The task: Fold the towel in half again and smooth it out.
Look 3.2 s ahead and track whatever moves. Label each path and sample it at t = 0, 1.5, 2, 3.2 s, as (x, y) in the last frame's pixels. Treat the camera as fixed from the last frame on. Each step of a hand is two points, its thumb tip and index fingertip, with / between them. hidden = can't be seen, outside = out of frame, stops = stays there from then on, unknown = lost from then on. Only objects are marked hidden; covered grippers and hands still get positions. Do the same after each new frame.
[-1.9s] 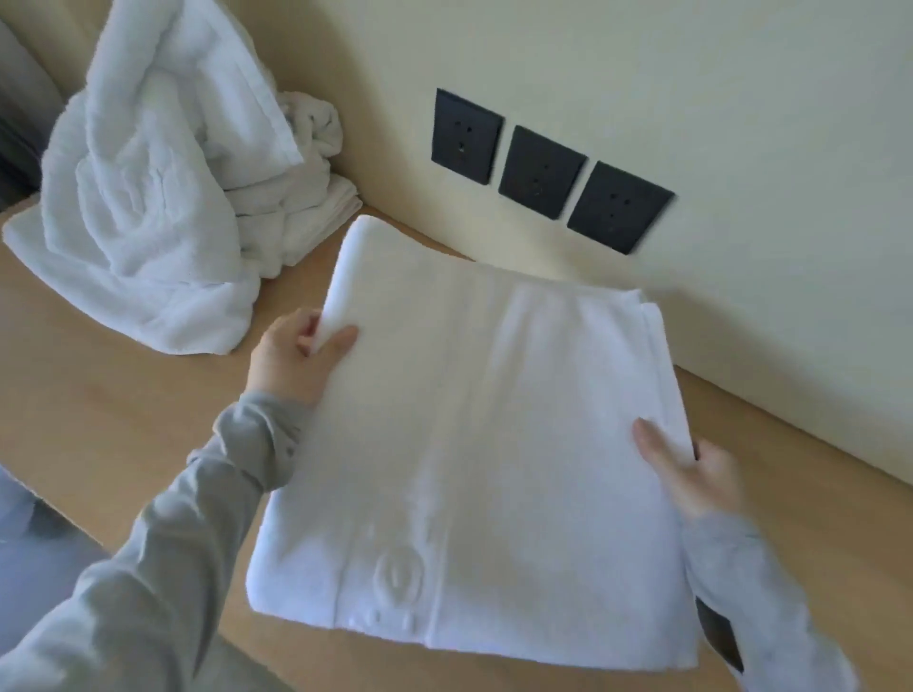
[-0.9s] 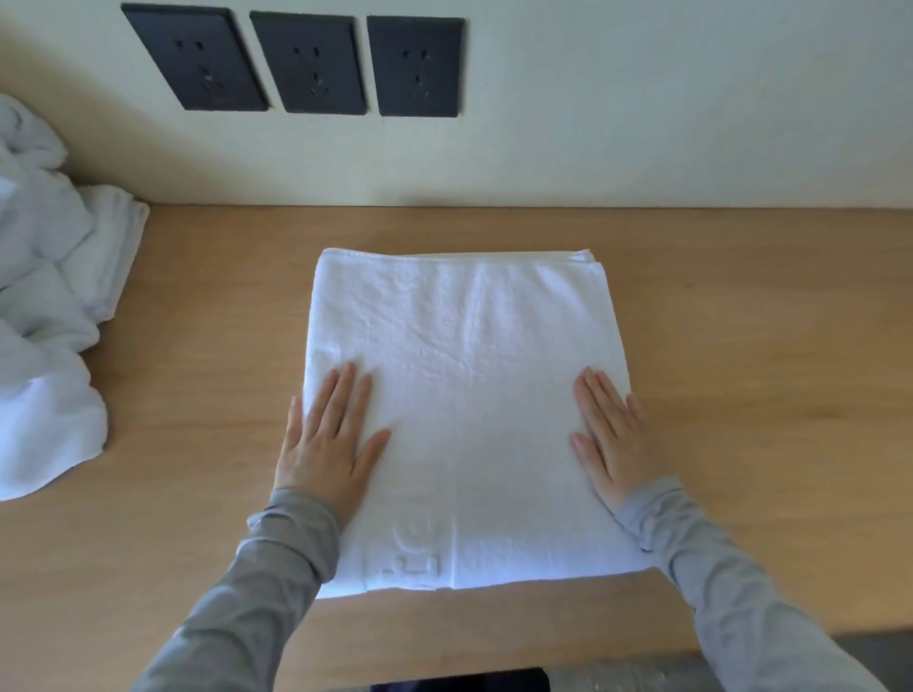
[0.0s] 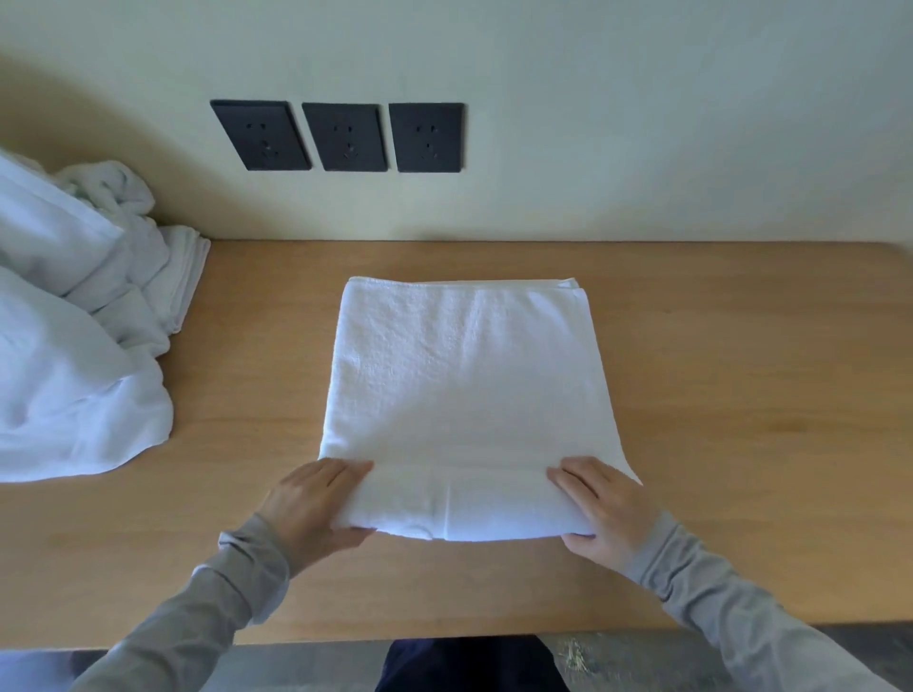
white embossed towel: (471, 411) (471, 323) (465, 323) (462, 327)
left hand: (365, 541)/(366, 474) (402, 237)/(380, 217) (462, 289)/(454, 259) (394, 299)/(363, 259)
right hand: (573, 541)/(557, 484) (530, 270)/(539, 262) (477, 294)/(488, 280) (545, 299)/(563, 267)

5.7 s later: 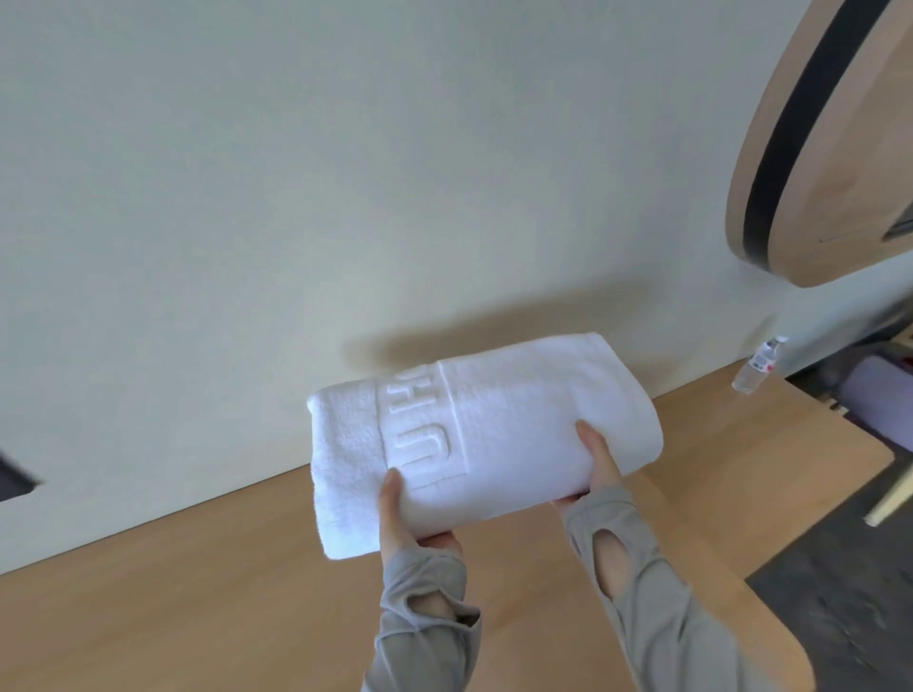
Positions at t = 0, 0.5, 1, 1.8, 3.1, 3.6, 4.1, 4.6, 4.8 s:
white embossed towel: (485, 439) (522, 422) (516, 426) (526, 408) stops
left hand: (399, 467)/(402, 473) (465, 444)/(461, 454) (471, 446)/(478, 482) (449, 431)/(473, 450) unknown
right hand: (565, 420)/(565, 427) (573, 404)/(564, 411) (565, 419)/(581, 439) (553, 377)/(588, 376) unknown

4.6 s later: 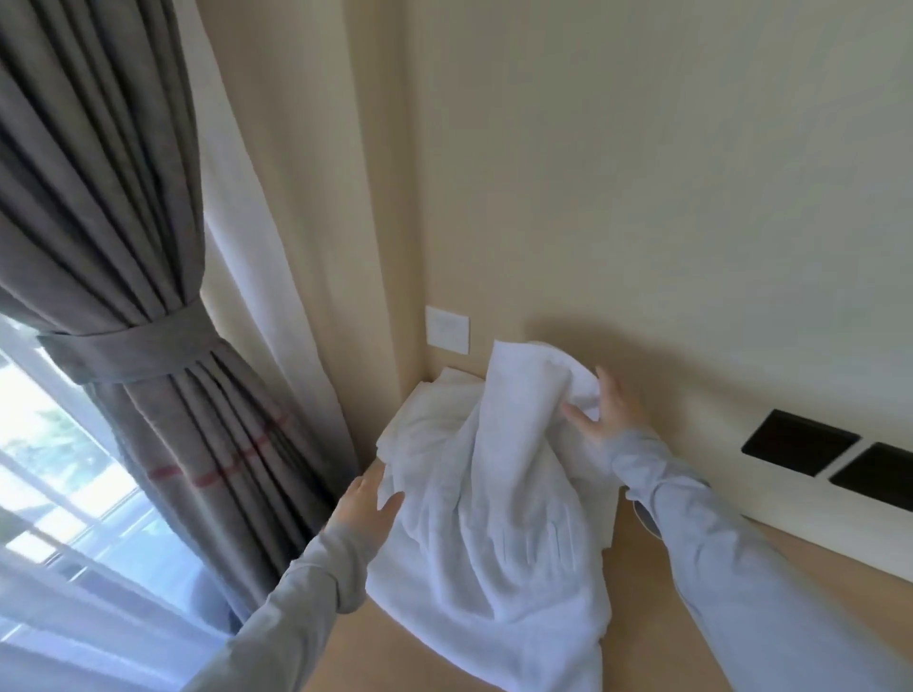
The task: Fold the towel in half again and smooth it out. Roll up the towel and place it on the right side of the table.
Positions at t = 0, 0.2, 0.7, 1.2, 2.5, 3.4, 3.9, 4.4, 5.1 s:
white embossed towel: (511, 492) (508, 498) (519, 512) (544, 481) outside outside outside outside outside
left hand: (402, 489)/(390, 460) (410, 500)/(386, 494) (431, 469)/(403, 483) (425, 354)/(427, 351) outside (695, 637)/(604, 632) (700, 665)/(636, 661) outside (675, 562)/(656, 572)
right hand: (559, 405)/(598, 367) (554, 403)/(584, 387) (558, 395)/(576, 397) (669, 385)/(674, 396) outside outside outside (736, 610)/(736, 577) (789, 635)/(781, 618)

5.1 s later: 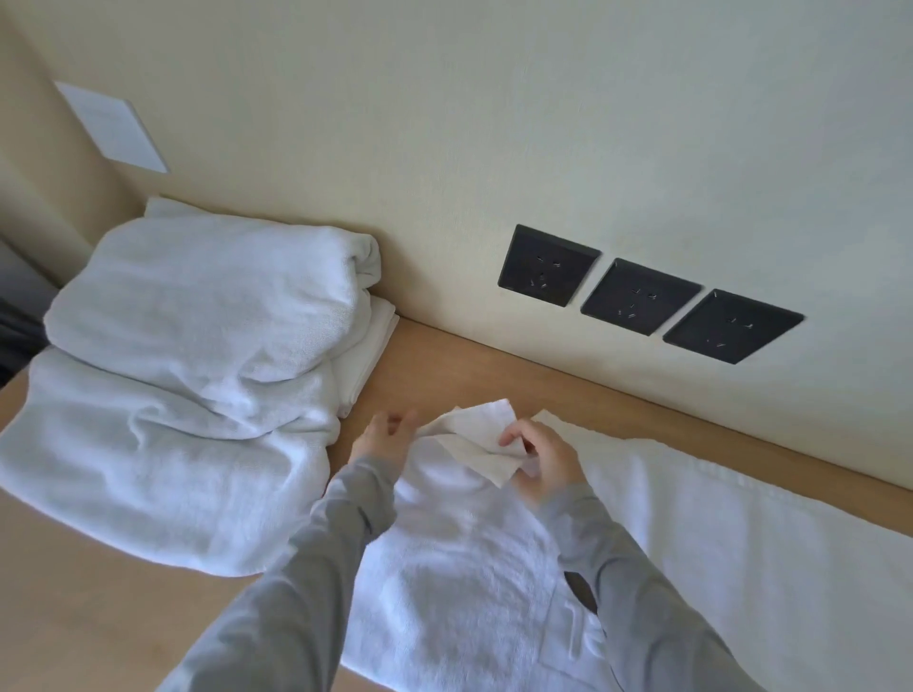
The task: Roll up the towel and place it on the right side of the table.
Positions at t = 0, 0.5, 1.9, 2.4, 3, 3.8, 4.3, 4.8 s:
white embossed towel: (628, 571) (644, 572) (617, 566) (652, 576) (631, 588) (624, 636) (623, 665) (600, 634)
left hand: (417, 412)/(406, 423) (501, 392)/(502, 408) (492, 422)/(500, 442) (474, 425)/(452, 417) (527, 392)/(518, 381) (530, 410)/(547, 401) (504, 499)/(503, 483) (414, 544)/(407, 552)
right hand: (507, 467)/(499, 454) (505, 408)/(508, 432) (496, 407)/(506, 392) (535, 451)/(540, 462) (551, 394)/(549, 396) (532, 407)/(574, 434) (557, 415)/(573, 432) (626, 373)/(629, 394)

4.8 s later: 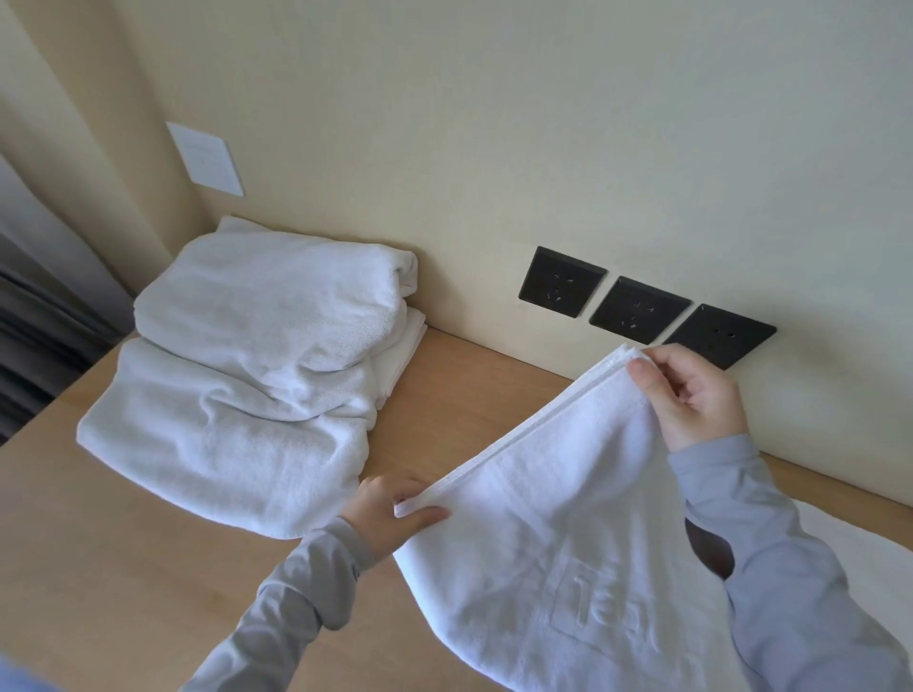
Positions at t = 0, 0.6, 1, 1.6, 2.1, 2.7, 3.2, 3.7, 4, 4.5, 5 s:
white embossed towel: (606, 571) (607, 558) (618, 554) (774, 505) outside hidden hidden hidden hidden outside (602, 604)
left hand: (446, 508)/(441, 515) (431, 550)/(428, 530) (402, 507)/(390, 504) (550, 220)/(501, 252) unknown
right hand: (628, 360)/(630, 374) (661, 328)/(656, 342) (668, 334)/(664, 350) outside unknown

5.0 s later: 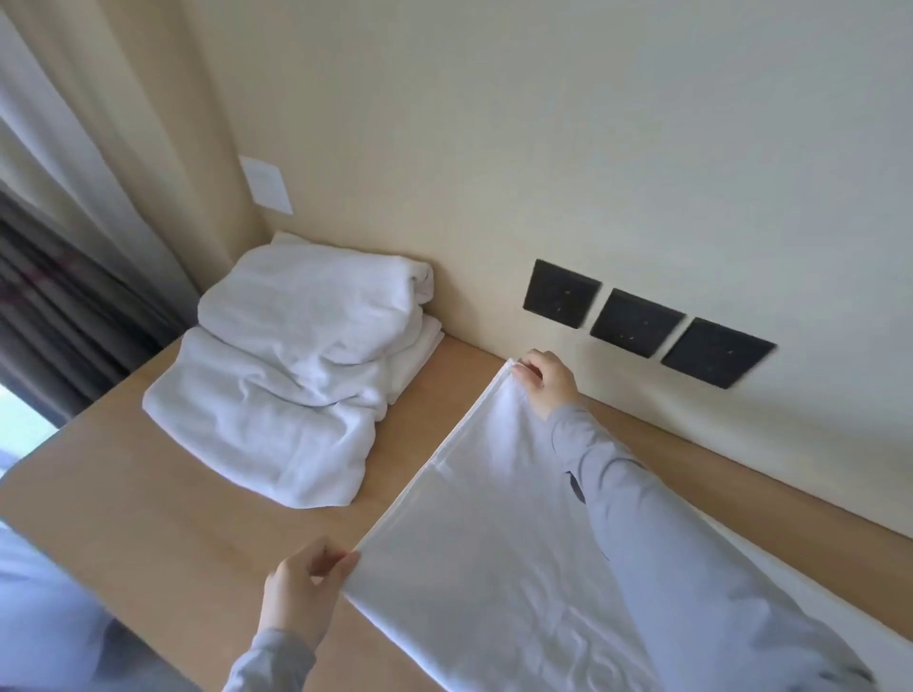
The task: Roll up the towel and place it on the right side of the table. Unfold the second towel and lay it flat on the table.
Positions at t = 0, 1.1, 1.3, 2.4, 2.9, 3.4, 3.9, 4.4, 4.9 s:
white embossed towel: (571, 599) (537, 586) (534, 583) (592, 626) (616, 628) (586, 619) (572, 621) (605, 641) (635, 663)
left hand: (355, 562)/(352, 579) (414, 558)/(388, 517) (413, 555)/(387, 515) (415, 565)/(387, 505) (569, 636)/(539, 575) (574, 647)/(539, 584) (583, 654)/(542, 587) stops
right hand: (514, 366)/(521, 380) (446, 437)/(440, 405) (436, 438)/(444, 401) (557, 613)/(547, 560) (605, 607)/(607, 558) (753, 581)/(765, 540) outside outside outside

